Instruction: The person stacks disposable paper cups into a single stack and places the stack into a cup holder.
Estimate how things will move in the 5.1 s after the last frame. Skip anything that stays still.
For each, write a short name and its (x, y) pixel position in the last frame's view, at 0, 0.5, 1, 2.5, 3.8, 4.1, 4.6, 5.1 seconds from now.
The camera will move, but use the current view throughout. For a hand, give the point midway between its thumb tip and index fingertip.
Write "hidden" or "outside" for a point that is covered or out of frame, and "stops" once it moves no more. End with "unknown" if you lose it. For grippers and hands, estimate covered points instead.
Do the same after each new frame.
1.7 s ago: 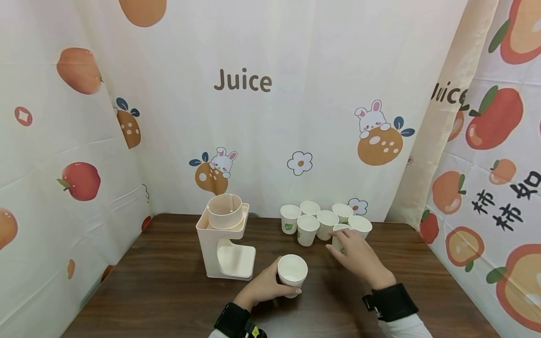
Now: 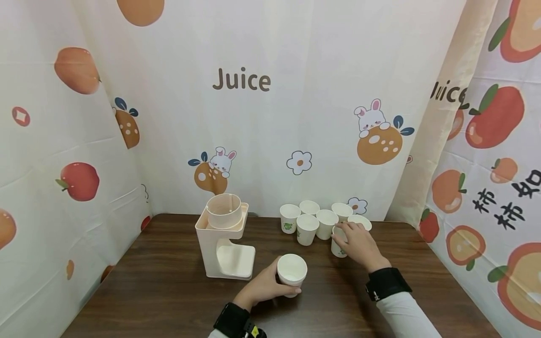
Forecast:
white paper cup with green logo: (340, 241) (340, 246) (337, 255) (334, 263) (324, 254) (316, 255) (301, 260) (295, 263)
right hand: (336, 232) (334, 237) (331, 248) (327, 258) (315, 248) (308, 251) (293, 255) (287, 258)

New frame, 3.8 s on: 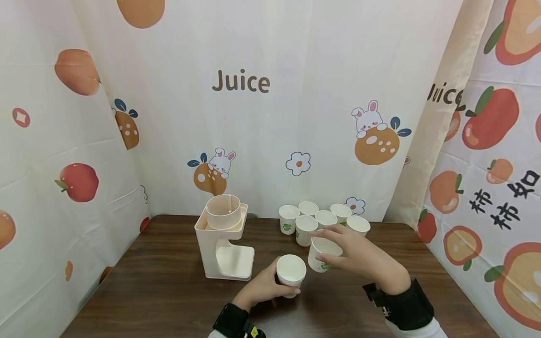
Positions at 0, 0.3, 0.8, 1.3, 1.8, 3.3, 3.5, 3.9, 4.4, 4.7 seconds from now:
white paper cup with green logo: (323, 254) (315, 255) (300, 260) (295, 263) (292, 267) stops
right hand: (315, 249) (307, 251) (292, 255) (286, 259) (282, 266) (281, 272) (281, 272) (292, 265) (302, 255) (303, 250)

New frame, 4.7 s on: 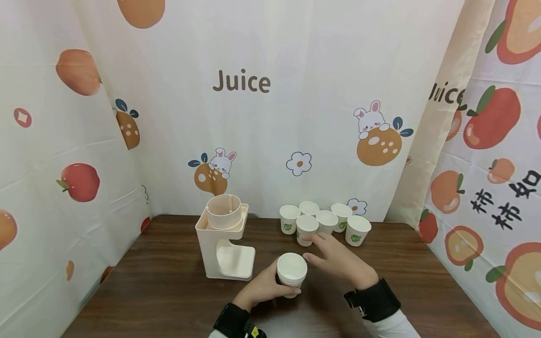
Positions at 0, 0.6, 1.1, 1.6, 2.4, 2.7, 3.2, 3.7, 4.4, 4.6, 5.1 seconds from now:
white paper cup with green logo: (307, 230) (307, 230) (305, 231) (304, 231) (304, 231) (304, 231) (303, 236) (306, 244) (315, 255) (317, 257) (319, 258)
right hand: (304, 250) (306, 237) (305, 228) (301, 222) (300, 222) (300, 223) (298, 228) (301, 237) (309, 252) (312, 254) (313, 255)

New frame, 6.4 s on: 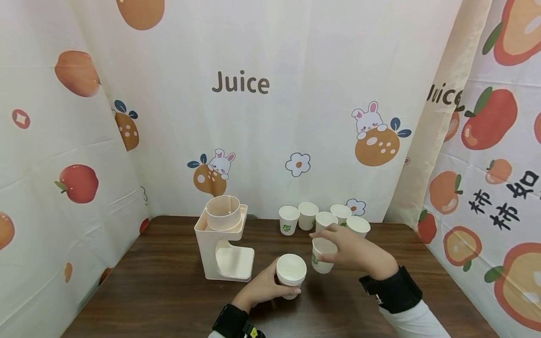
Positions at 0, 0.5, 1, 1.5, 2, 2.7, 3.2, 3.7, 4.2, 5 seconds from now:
white paper cup with green logo: (323, 255) (322, 253) (311, 252) (298, 259) (294, 263) (291, 269) (289, 272) (289, 274) (289, 273) (292, 268)
right hand: (315, 249) (315, 247) (303, 249) (290, 257) (286, 261) (281, 270) (281, 275) (281, 276) (282, 275) (303, 263)

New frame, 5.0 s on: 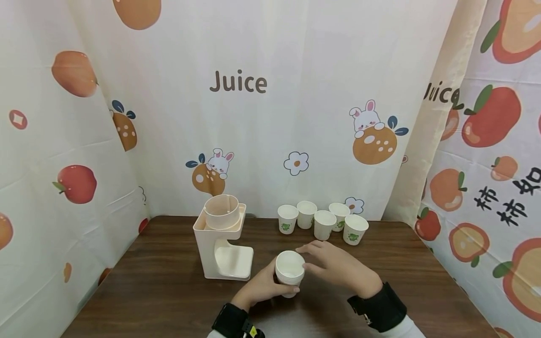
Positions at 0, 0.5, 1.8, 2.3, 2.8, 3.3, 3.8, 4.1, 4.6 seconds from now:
white paper cup with green logo: (324, 225) (324, 225) (321, 224) (320, 224) (320, 226) (320, 229) (320, 235) (320, 240) (321, 248)
right hand: (301, 261) (308, 254) (321, 220) (319, 218) (318, 217) (317, 220) (316, 226) (315, 233) (313, 245)

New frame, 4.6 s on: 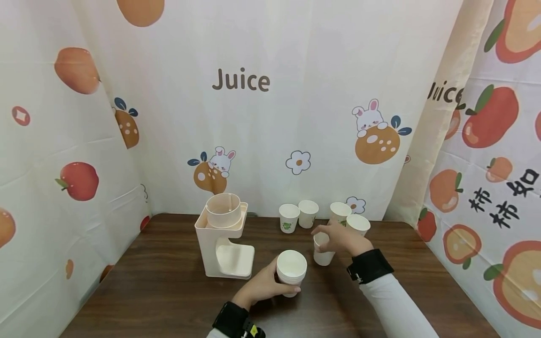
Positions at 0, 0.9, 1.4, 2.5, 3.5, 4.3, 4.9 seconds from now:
white paper cup with green logo: (323, 249) (322, 252) (321, 251) (310, 251) (296, 259) (291, 266) (289, 270)
right hand: (315, 245) (314, 250) (313, 247) (302, 246) (288, 257) (282, 266) (281, 272)

